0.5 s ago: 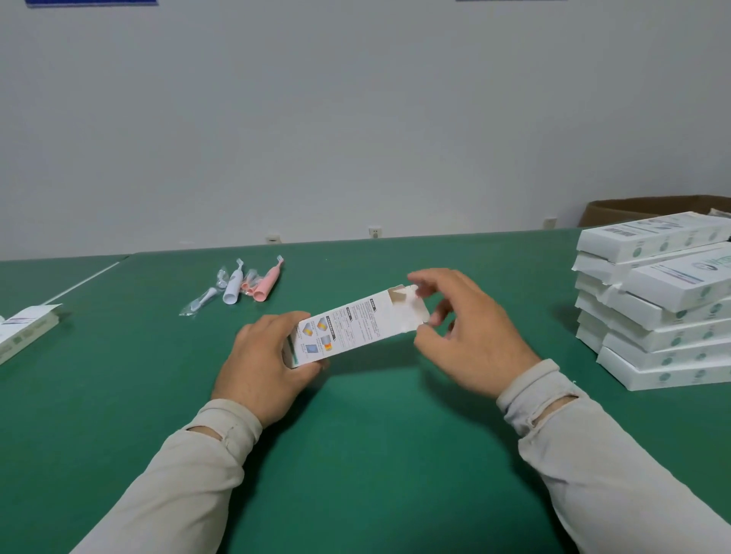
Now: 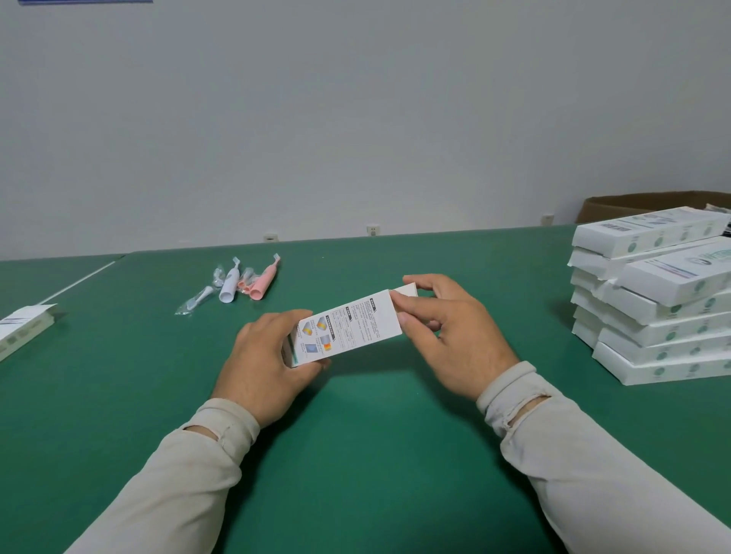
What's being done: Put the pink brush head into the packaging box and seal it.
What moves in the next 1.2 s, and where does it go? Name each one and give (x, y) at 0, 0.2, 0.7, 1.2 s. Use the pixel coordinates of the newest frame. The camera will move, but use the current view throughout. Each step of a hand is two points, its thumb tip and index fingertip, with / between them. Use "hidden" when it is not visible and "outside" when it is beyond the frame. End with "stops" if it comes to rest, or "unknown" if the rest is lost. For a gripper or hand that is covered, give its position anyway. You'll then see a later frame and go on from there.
white printed packaging box: (339, 331) (335, 329) (335, 330) (383, 317)
left hand: (319, 359)/(314, 318) (319, 357)/(315, 316) (319, 354)/(314, 313) (341, 356)/(344, 328)
right hand: (401, 313)/(383, 295) (405, 307)/(390, 283) (400, 305)/(397, 305) (451, 300)/(452, 281)

